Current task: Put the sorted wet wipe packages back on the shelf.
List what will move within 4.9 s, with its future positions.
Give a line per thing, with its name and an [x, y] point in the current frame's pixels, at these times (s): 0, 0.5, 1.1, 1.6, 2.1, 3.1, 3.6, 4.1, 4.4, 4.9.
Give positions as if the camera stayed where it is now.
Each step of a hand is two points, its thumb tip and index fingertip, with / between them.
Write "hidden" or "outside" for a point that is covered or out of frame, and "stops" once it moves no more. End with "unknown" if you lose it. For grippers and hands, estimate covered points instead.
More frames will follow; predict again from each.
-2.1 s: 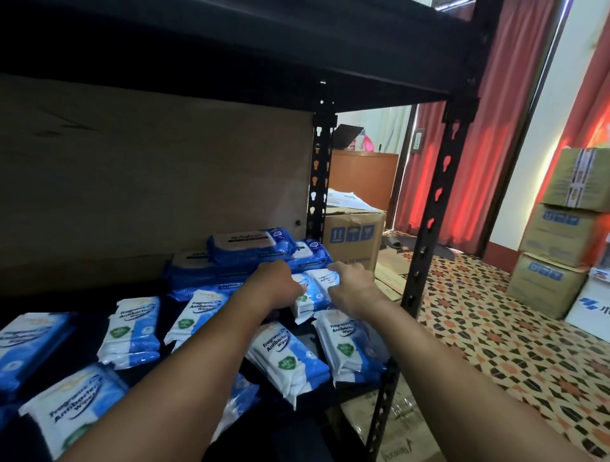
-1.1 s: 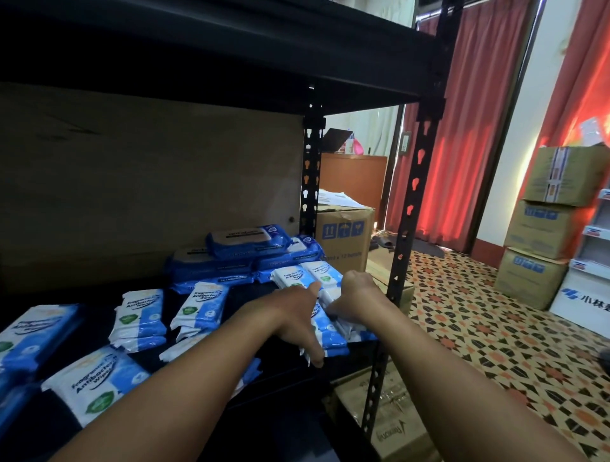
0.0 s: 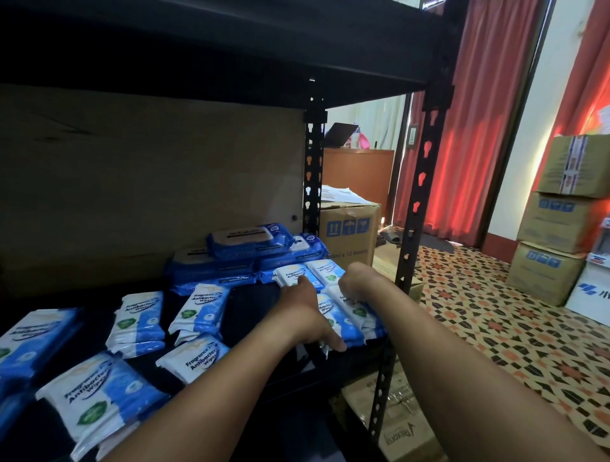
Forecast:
stack of blue-and-white wipe packs: [336, 322] [340, 321] [343, 321] [346, 320] [317, 323] stops
stack of blue-and-white wipe packs: [360, 311] [362, 310] [359, 310] [360, 310] [347, 312] stops
stack of blue-and-white wipe packs: [137, 322] [137, 322] [137, 322] [137, 322] [137, 322] [156, 321] [229, 308] [236, 302] [238, 302] [230, 306]
stack of blue-and-white wipe packs: [200, 311] [200, 311] [200, 311] [200, 311] [200, 311] [208, 306] [259, 303] [265, 293] stops
left hand: [345, 347]/[301, 275] [351, 338]/[285, 255] [311, 304]/[288, 284] [313, 301]/[285, 283] [309, 287]/[273, 266] [162, 310]/[150, 314] [222, 294]/[210, 296] [234, 294]/[217, 294] [228, 292]/[224, 292] [267, 322]/[252, 277]
right hand: [346, 285]/[345, 287] [342, 273]/[342, 282] [338, 277]/[336, 278] [334, 278]/[335, 278] [318, 269]/[327, 263] [198, 327]/[200, 315] [252, 332]/[243, 298] [263, 319]/[258, 278] [261, 312]/[256, 277] [313, 268]/[327, 262]

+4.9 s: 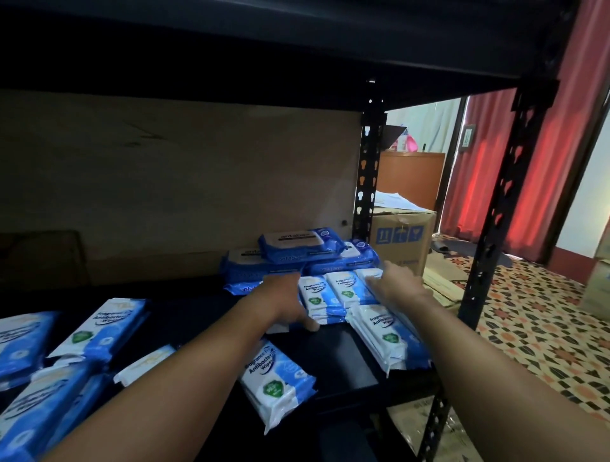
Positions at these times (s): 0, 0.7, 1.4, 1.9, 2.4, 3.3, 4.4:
stack of blue-and-white wipe packs: [282, 310] [290, 300] [284, 297] stops
stack of blue-and-white wipe packs: [148, 367] [148, 367] [193, 388] [260, 379] [305, 373] [300, 345] [310, 356]
stack of blue-and-white wipe packs: [274, 381] [274, 381] [250, 377] [295, 365] [337, 360] [339, 340] [354, 342]
left hand: [319, 330]/[303, 282] [309, 323]/[292, 274] [217, 441]/[201, 330] [277, 427]/[257, 322] [337, 428]/[275, 278] [323, 375]/[280, 303] [352, 327]/[287, 277]
right hand: [365, 277]/[380, 271] [357, 278]/[369, 266] [236, 396]/[251, 341] [286, 374]/[296, 338] [335, 352]/[332, 343] [350, 371]/[340, 320] [355, 300]/[377, 281]

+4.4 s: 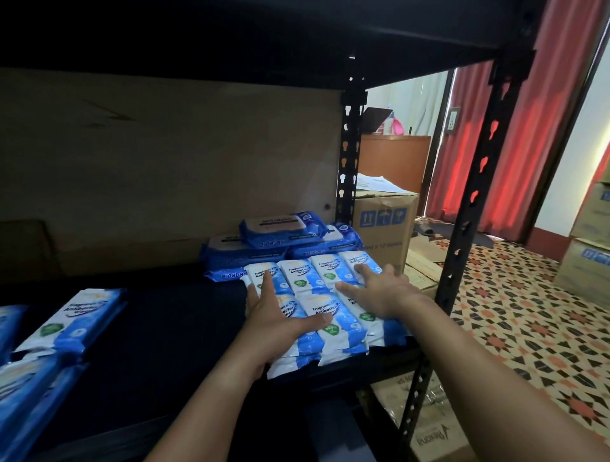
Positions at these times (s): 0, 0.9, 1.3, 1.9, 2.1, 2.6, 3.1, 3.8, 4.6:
stack of blue-and-white wipe packs: [73, 321] [73, 321] [73, 321] [73, 321] [73, 321] [73, 321] [68, 317] [210, 302] [221, 292]
stack of blue-and-white wipe packs: [8, 329] [8, 329] [8, 329] [8, 329] [8, 329] [8, 329] [12, 342] [165, 310] [192, 297]
left hand: [331, 309]/[267, 262] [307, 282]/[260, 259] [329, 313]/[275, 257] [356, 351]/[297, 268] [343, 346]/[287, 267] [62, 295]/[58, 275] outside [156, 303]/[148, 295] [186, 322]/[188, 302]
right hand: [336, 282]/[358, 263] [348, 268]/[358, 258] [342, 275]/[365, 258] [343, 284]/[368, 270] [339, 280]/[363, 268] [114, 301]/[138, 283] [10, 342]/[46, 323] [182, 311]/[194, 297] [221, 316]/[226, 275]

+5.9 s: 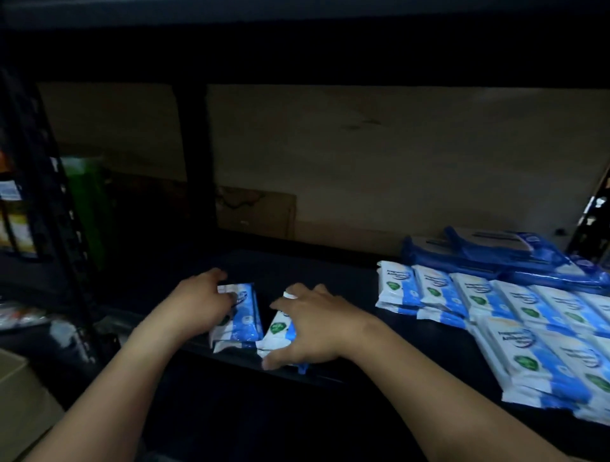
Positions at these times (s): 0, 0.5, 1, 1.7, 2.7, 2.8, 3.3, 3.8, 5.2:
stack of blue-and-white wipe packs: [284, 333] [326, 336] [423, 352] [461, 341] [476, 347] stops
stack of blue-and-white wipe packs: [235, 315] [288, 320] [383, 343] [417, 333] [409, 335] stops
left hand: [234, 293]/[226, 274] [289, 292]/[285, 274] [379, 312]/[369, 287] [410, 312]/[397, 281] [474, 326]/[427, 261] [478, 329]/[429, 265] [468, 311]/[413, 255] [465, 329]/[413, 269] [415, 284]/[379, 255]
right hand: [263, 366]/[268, 299] [311, 366]/[308, 297] [409, 389]/[404, 311] [450, 376]/[450, 306] [573, 322]/[601, 304] [569, 320]/[597, 302] [587, 325]/outside [571, 337]/[602, 311] [554, 312]/[556, 316]

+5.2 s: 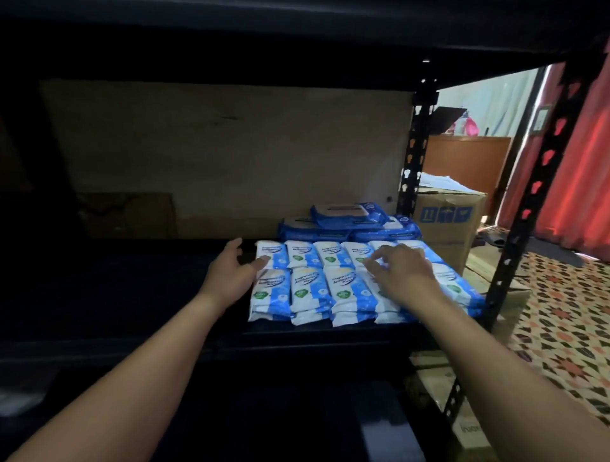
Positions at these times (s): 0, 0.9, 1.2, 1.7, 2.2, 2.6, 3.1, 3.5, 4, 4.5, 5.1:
stack of large teal wipe packs: hidden outside outside outside outside outside outside outside outside [83, 447] [108, 318]
left hand: [267, 255]/[241, 237] outside outside outside outside outside outside outside outside [83, 406]/[93, 417] [100, 274]/[104, 290]
right hand: [362, 256]/[370, 259] [110, 376]/[107, 377] outside outside outside outside outside outside outside [132, 399]/[137, 408] [164, 275]/[176, 288]

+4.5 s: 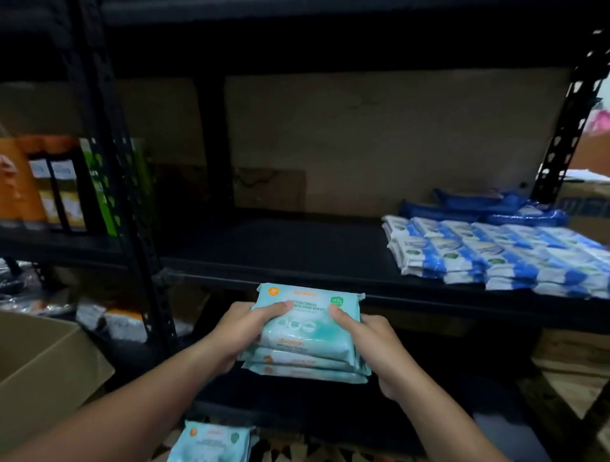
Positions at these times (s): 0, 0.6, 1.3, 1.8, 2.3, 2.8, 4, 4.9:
stack of large teal wipe packs: [307, 330] [328, 241] [328, 236] [331, 226] [334, 217] stops
stack of large teal wipe packs: [212, 445] hidden hidden hidden hidden hidden [213, 446] [204, 417]
left hand: [293, 306]/[292, 320] [318, 207]/[306, 225] [315, 259]/[302, 210] [316, 246]/[307, 205] [322, 237]/[314, 198] [305, 291]/[298, 252] [190, 436]/[182, 434] [179, 403]/[179, 403]
right hand: [329, 308]/[324, 320] [363, 213]/[355, 231] [348, 263]/[353, 210] [357, 252]/[351, 205] [349, 239]/[351, 198] [325, 281]/[332, 247] [228, 450]/outside [225, 432]/[224, 423]

